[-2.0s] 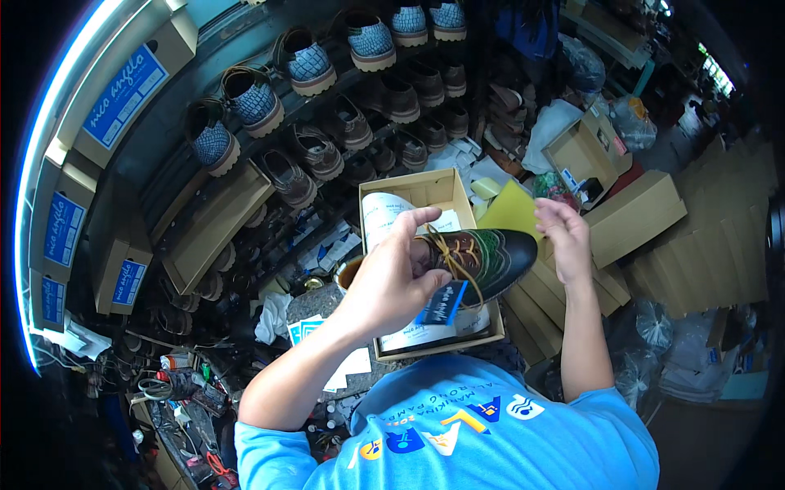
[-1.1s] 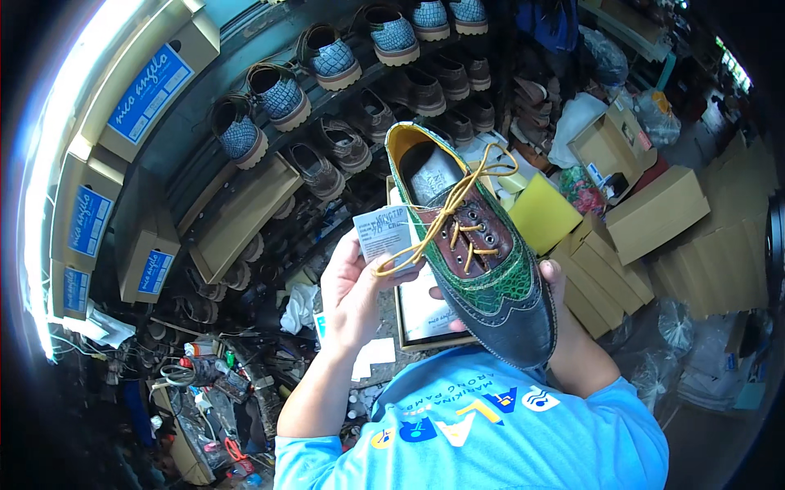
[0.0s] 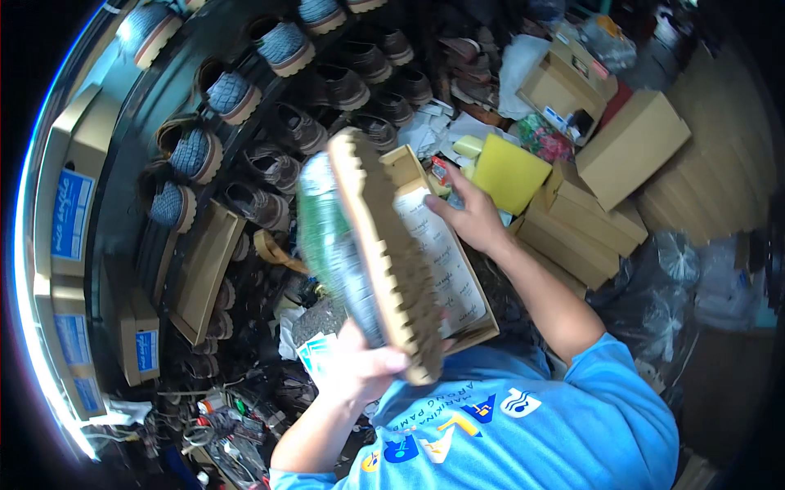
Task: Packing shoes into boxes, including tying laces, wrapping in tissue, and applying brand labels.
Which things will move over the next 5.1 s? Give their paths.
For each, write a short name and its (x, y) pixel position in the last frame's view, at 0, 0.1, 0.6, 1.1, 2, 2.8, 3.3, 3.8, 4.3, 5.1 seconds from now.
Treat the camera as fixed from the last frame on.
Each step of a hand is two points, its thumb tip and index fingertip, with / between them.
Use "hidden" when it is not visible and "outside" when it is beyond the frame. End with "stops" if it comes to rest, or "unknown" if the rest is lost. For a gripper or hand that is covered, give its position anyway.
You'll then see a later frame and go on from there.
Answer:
green and brown brogue shoe with hang tag: (368, 255) (396, 253) (415, 242) (412, 246) (412, 246) hidden hidden hidden hidden hidden
labelled cardboard shoebox with tissue lining: (435, 251) (398, 260) (396, 260) (397, 263) (417, 280) (403, 302) (232, 377) (189, 365) (157, 297) (144, 291)
cardboard shoebox lid: (206, 272) (206, 272) (206, 272) (201, 288) (366, 249) (378, 262) (204, 382) (163, 363) (135, 287) (124, 285)
left hand: (408, 359)/(412, 280) (437, 323)/(435, 276) (456, 294)/(460, 298) (213, 300)/(201, 286) (292, 233)/(310, 241) (304, 275)/(333, 264) (199, 442)/(200, 413) (152, 400)/(152, 371) (187, 343)/(131, 336) (280, 291)/(244, 260)
right hand: (429, 200)/(450, 164) (427, 204)/(435, 180) (436, 199)/(441, 176) (437, 230)/(431, 192) (451, 159)/(434, 171) (422, 199)/(400, 218) (258, 418)/(236, 311) (169, 362)/(167, 284) (131, 243)/(146, 251) (601, 151)/(651, 176)

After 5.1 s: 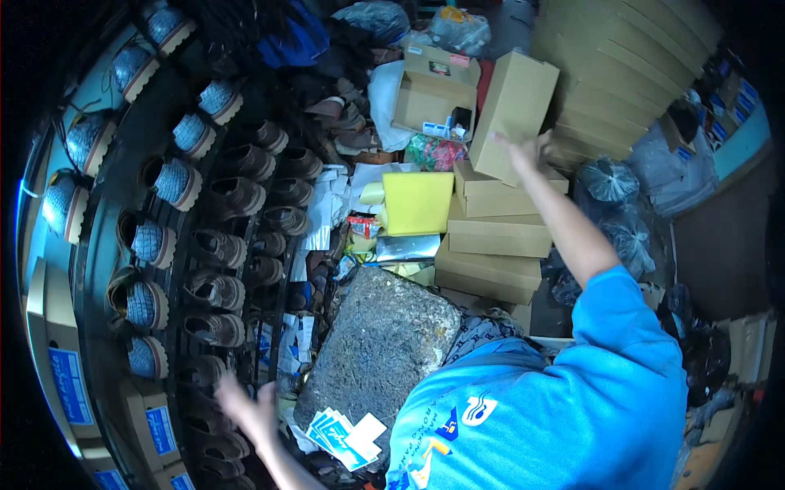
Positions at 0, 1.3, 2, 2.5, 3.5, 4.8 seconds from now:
open cardboard shoebox base: (516, 121) (372, 293) (327, 247) (394, 94) (359, 316) (334, 351)
cardboard shoebox lid: (499, 110) (375, 277) (353, 263) (228, 405) (211, 428) (211, 428)
blue nico angelo label sticker: (342, 445) (342, 445) (342, 445) (342, 445) (342, 445) (341, 471)
left hand: (268, 390)/(226, 374) (364, 342)/(353, 336) (409, 375)/(331, 345) (266, 475)/(246, 463) (316, 444)/(301, 439) (335, 473)/(332, 470)
right hand: (492, 137)/(550, 132) (437, 209)/(417, 208) (444, 230)/(441, 203) (455, 133)/(416, 109) (405, 305)/(382, 280) (392, 428)/(353, 411)

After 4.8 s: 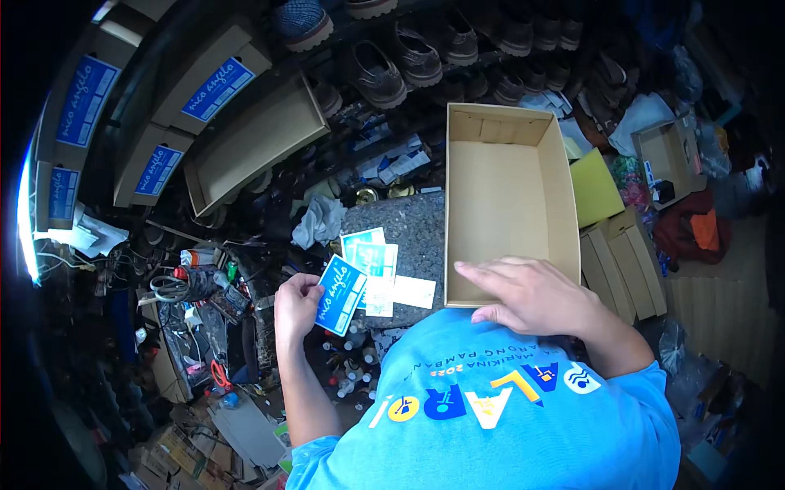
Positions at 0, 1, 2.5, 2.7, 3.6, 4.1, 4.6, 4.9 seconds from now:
blue nico angelo label sticker: (340, 295) (434, 202) (475, 199) (503, 176) (464, 194) (575, 243) (567, 313) (519, 345)
yellowish sticker backing paper: hidden (446, 201) (434, 203) (451, 178) (552, 139) (586, 160) stops
left hand: (320, 289)/(318, 284) (524, 290)/(518, 248) (487, 255)/(479, 239) (479, 247)/(478, 231) (375, 239)/(352, 191) (491, 281)/(478, 195) (501, 308)/(498, 301) (461, 347)/(462, 336)
right hand: (476, 314)/(463, 265) (508, 271)/(512, 242) (495, 270)/(491, 230) (496, 275)/(495, 224) (554, 145)/(560, 141) (546, 339)/(556, 260) (574, 365)/(557, 307) (542, 351)/(543, 331)

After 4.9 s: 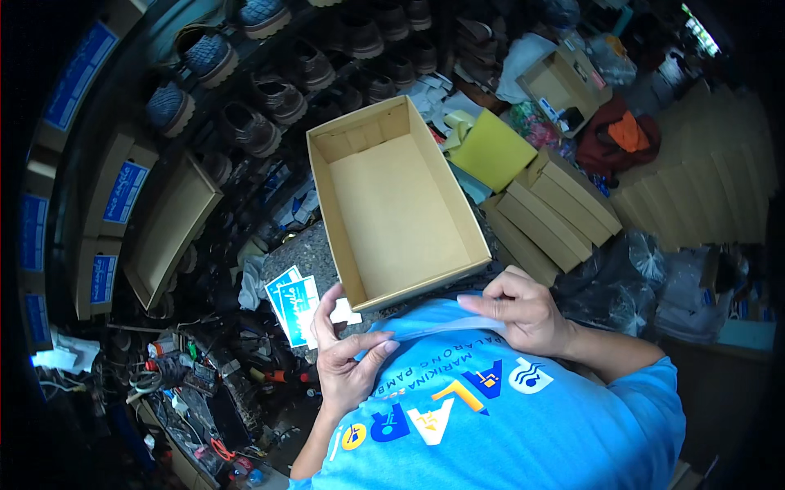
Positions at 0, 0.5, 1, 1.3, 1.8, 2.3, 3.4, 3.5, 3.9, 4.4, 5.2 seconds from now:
open cardboard shoebox base: (396, 205) (398, 205) (379, 168) (375, 148) (371, 144) (372, 145) (370, 148) (363, 157) (408, 135) (462, 142) (510, 166)
blue nico angelo label sticker: (435, 325) (430, 298) (385, 173) (381, 164) (376, 163) (376, 163) (355, 157) (342, 167) (385, 169) hidden hidden
small black, blue and white hang tag: hidden hidden hidden hidden hidden hidden hidden hidden hidden (367, 174) (386, 203)
left hand: (395, 347)/(388, 336) (393, 320)/(390, 312) (348, 201)/(338, 209) (347, 189)/(337, 193) (344, 191)/(331, 195) (344, 191)/(331, 197) (370, 202)/(291, 133) (434, 202)/(356, 119) (462, 295)/(441, 207) (303, 203)/(300, 195) (388, 217)/(376, 206)
right hand: (478, 321)/(462, 302) (472, 295)/(481, 286) (434, 164)/(440, 164) (431, 160)/(438, 156) (429, 156)/(438, 154) (429, 157)/(438, 155) (428, 88)/(428, 64) (409, 103)/(410, 83) (455, 149)/(463, 130) (518, 281)/(505, 260) (516, 307)/(510, 296)

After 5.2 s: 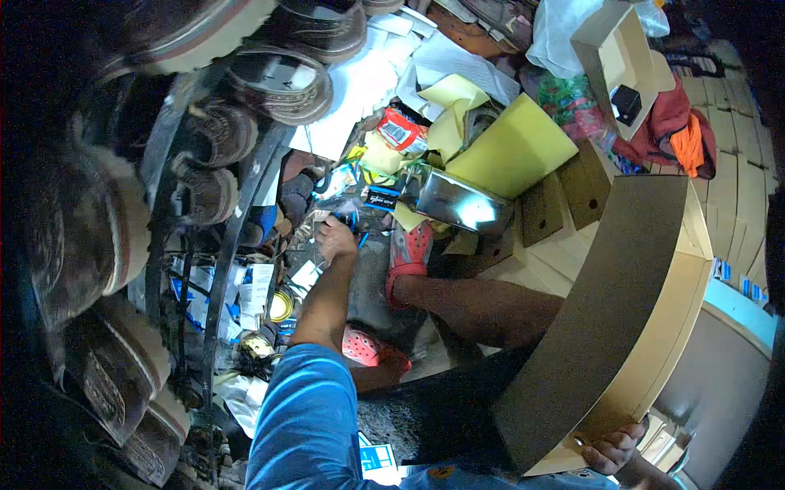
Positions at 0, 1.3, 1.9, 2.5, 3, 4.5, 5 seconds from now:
open cardboard shoebox base: (619, 325) (523, 452) (488, 489) outside (486, 470) outside outside
blue nico angelo label sticker: hidden hidden (485, 479) (474, 480) (498, 470) (508, 476) (508, 476)
small black, blue and white hang tag: (345, 222) (321, 385) outside (398, 483) outside stops
left hand: (350, 231)/(329, 221) (322, 377)/(303, 374) outside (395, 470)/(369, 469) outside unknown
right hand: (582, 449)/(581, 451) (538, 448)/(534, 456) (541, 449)/(536, 462) (538, 444)/(524, 466) (542, 445)/(537, 452) unknown

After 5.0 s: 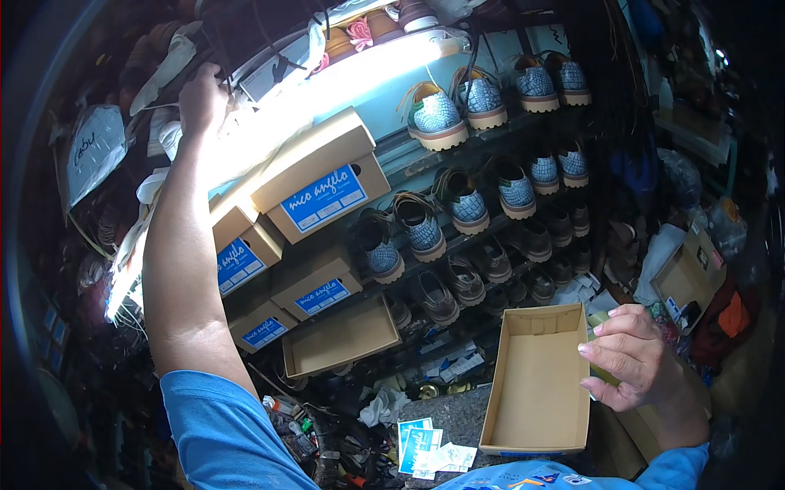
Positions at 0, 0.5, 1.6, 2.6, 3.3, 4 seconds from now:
white printed tissue sheet: (258, 76) (237, 66) (340, 237) (503, 361) (499, 382) (464, 381)
green brogue shoe with blue textured heel: (381, 251) (381, 251) (381, 251) (381, 251) (388, 274) (538, 381)
left hand: (223, 84)/(218, 70) (191, 61)/(194, 53) (355, 375)/(362, 358) (431, 416)/(429, 404) (431, 423)/(415, 408) (410, 419)/(395, 402)
right hand: (584, 383)/(583, 354) (493, 144)/(450, 79) (466, 263)/(419, 261) (566, 418)/(559, 384) (401, 300)/(408, 269) (548, 441)/(559, 422)

